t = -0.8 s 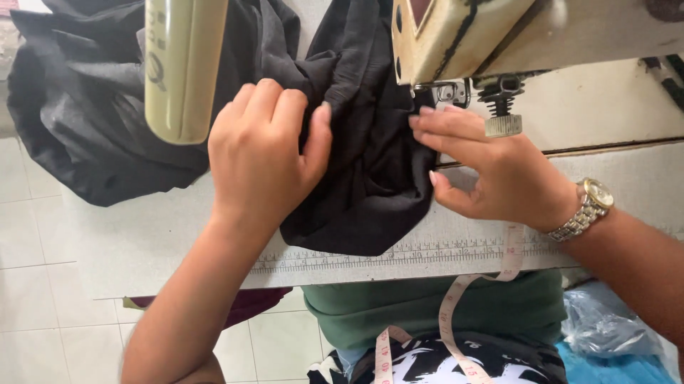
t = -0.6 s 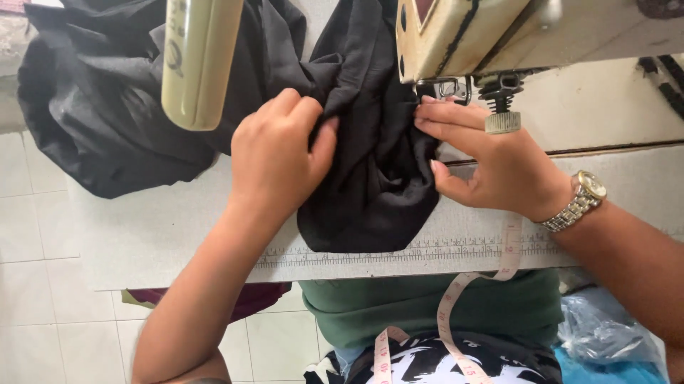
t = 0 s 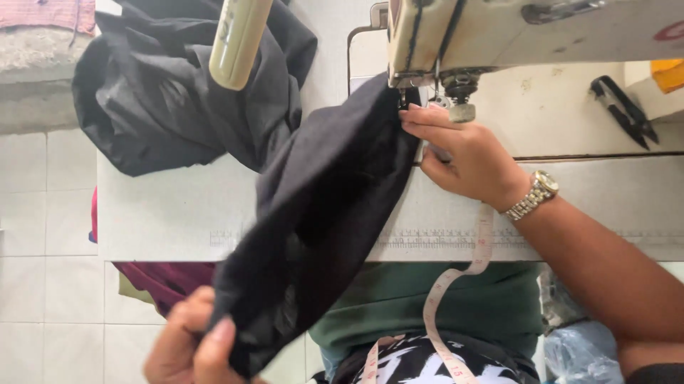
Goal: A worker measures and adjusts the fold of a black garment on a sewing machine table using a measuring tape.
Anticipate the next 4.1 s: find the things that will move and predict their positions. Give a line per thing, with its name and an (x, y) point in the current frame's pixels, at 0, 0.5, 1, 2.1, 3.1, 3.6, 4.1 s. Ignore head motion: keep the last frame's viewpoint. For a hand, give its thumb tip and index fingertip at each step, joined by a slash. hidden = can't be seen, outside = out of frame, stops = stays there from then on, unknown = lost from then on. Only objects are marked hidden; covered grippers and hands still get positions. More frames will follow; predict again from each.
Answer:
black garment: (305, 160) (305, 178) (303, 180) (307, 179) stops
left hand: (224, 320)/(226, 335) (296, 298)/(287, 286) (369, 277)/(340, 265) (371, 297)/(335, 280) (373, 304)/(348, 317) (397, 308)/(368, 328) (393, 306)/(371, 315)
right hand: (429, 148)/(404, 127) (424, 144)/(399, 128) (417, 176)/(399, 177) (423, 184)/(419, 184) (426, 183)/(418, 186) (421, 176)/(414, 186) (420, 188)/(409, 188)

